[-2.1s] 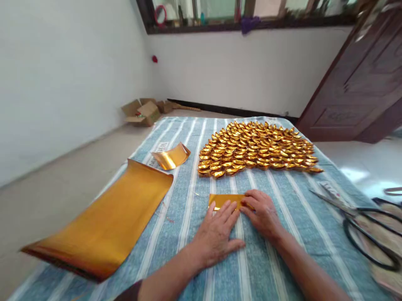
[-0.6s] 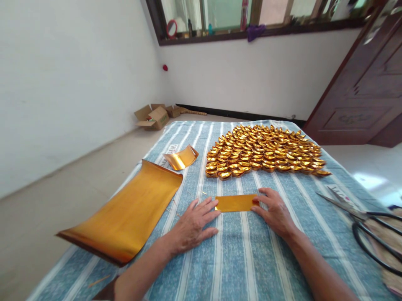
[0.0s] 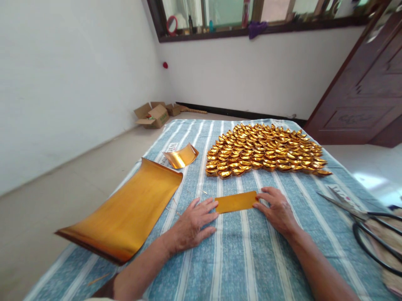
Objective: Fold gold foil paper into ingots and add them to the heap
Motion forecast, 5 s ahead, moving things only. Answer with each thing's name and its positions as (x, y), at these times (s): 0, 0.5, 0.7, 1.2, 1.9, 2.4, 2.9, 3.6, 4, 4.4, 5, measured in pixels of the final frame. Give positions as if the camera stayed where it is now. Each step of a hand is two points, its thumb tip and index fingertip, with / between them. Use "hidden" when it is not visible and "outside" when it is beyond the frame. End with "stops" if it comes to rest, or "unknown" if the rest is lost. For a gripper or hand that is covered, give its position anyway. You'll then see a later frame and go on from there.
small gold foil strip: (236, 201) (242, 196) (244, 194) (244, 193) stops
left hand: (212, 230)/(219, 219) (231, 239)/(232, 216) (238, 240)/(235, 216) (231, 213)/(234, 210) (233, 207)/(235, 206) (229, 204)/(231, 205) (228, 202)/(230, 205) (227, 203)/(229, 207) (227, 201)/(228, 206) (226, 201)/(225, 207) (226, 200)/(225, 207)
right hand: (256, 202)/(256, 198) (257, 199)/(252, 197) (241, 212)/(238, 206) (241, 211)/(238, 207) (238, 208)/(239, 210) (241, 205)/(242, 212) (242, 203)/(241, 210) (243, 203)/(242, 208) (243, 200)/(242, 205) stops

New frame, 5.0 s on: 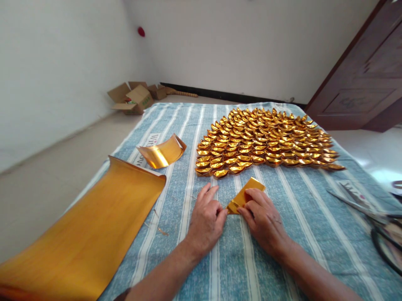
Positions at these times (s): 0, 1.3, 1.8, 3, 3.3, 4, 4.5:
left hand: (222, 209)/(221, 218) (221, 209)/(221, 217) (229, 220)/(232, 215) (261, 268)/(246, 222) (260, 267)/(247, 223) (249, 252)/(241, 217) (245, 249)/(238, 216)

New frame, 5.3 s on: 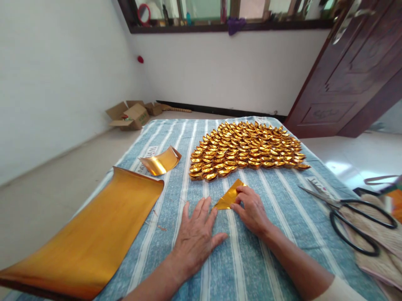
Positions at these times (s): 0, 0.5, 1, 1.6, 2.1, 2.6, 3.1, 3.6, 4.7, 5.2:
small gold foil strip: (231, 196) (229, 196) (230, 196) (229, 195) (230, 194) (232, 198) (232, 209) (233, 215) (228, 219) (225, 216)
left hand: (224, 233)/(217, 211) (220, 229)/(216, 211) (223, 218)/(219, 216) (218, 207)/(214, 208) (217, 205)/(220, 198) (213, 199)/(216, 192) (226, 216)/(227, 211) (228, 210)/(239, 212) (224, 213)/(233, 203) (222, 233)/(226, 222)
right hand: (233, 204)/(235, 207) (233, 205)/(236, 205) (231, 203)/(235, 206) (233, 205)/(234, 205) (240, 188)/(243, 188) (246, 196)/(249, 201) (248, 226)/(258, 234) (249, 216)/(246, 215) (237, 208)/(232, 210) (236, 213)/(235, 210)

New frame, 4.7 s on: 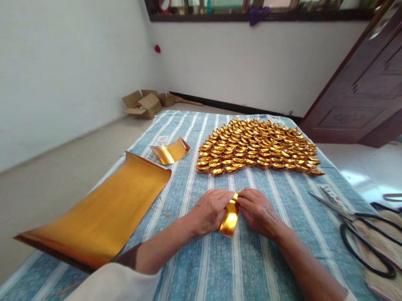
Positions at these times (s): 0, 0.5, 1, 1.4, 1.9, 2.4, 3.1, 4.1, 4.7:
small gold foil strip: (231, 215) (228, 211) (226, 209) (227, 203) (228, 202) (230, 202) (228, 202) (213, 244) (216, 253)
left hand: (227, 209)/(237, 200) (223, 227)/(229, 217) (217, 223)/(223, 220) (217, 213)/(222, 216) (217, 205)/(216, 208) (216, 209)/(217, 213) (218, 201)/(222, 203) (225, 224)/(227, 219) (236, 230)/(234, 224)
right hand: (240, 205)/(235, 207) (239, 210)/(238, 207) (232, 215)/(234, 210) (231, 212)/(234, 212) (234, 212)/(230, 206) (236, 213)/(234, 214) (235, 210)/(230, 213) (219, 229)/(225, 242) (235, 221)/(231, 222)

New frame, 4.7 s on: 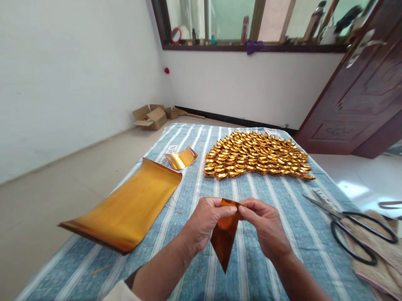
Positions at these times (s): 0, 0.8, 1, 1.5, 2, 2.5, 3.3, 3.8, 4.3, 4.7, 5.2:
small gold foil strip: (225, 232) (205, 224) (202, 227) (199, 235) (199, 238) (188, 247) stops
black-handled scissors: (341, 218) (339, 218) (338, 220) (342, 220) (298, 239) (240, 256) (240, 255) (240, 255) (239, 256) stops
left hand: (240, 213)/(239, 211) (222, 204)/(221, 207) (219, 208)/(219, 209) (219, 215)/(221, 215) (221, 220)/(220, 220) (214, 225)/(214, 226) (215, 227)/(212, 225) (214, 229)/(215, 225) (214, 229)/(214, 225) (214, 230)/(214, 225) (214, 230)/(216, 228)
right hand: (239, 208)/(236, 210) (348, 230)/(342, 224) (343, 230)/(339, 219) (341, 226)/(332, 209) (302, 246)/(285, 221) (257, 275)/(230, 243) (255, 275)/(228, 243) (254, 275)/(227, 249) (253, 275)/(227, 245) (248, 273)/(225, 245) (249, 277)/(228, 243)

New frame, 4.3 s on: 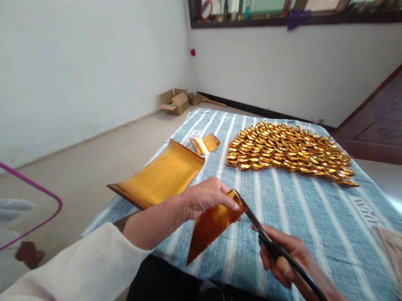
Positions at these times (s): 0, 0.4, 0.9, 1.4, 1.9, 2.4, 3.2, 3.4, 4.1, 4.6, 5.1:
small gold foil strip: (214, 223) (213, 224) (213, 224) (213, 225) (213, 226) (213, 226) (198, 205) (199, 203) (207, 203) (171, 184) (185, 173)
black-handled scissors: (270, 243) (270, 244) (269, 245) (269, 245) (267, 245) (267, 245) (274, 248) (283, 244) (331, 242) (369, 241) (369, 241)
left hand: (240, 213)/(238, 208) (241, 213)/(239, 209) (241, 213)/(241, 212) (241, 213)/(240, 211) (241, 214)/(238, 212) (240, 213)/(236, 211) (220, 188)/(219, 189) (219, 188)/(219, 188) (218, 184)/(220, 184) (176, 164)/(179, 163) (188, 156)/(188, 157)
right hand: (282, 265)/(248, 230) (275, 262)/(246, 230) (276, 265)/(249, 228) (271, 261)/(247, 228) (268, 262)/(246, 230) (263, 260)/(246, 229) (288, 263)/(262, 236) (275, 255)/(265, 237) unknown

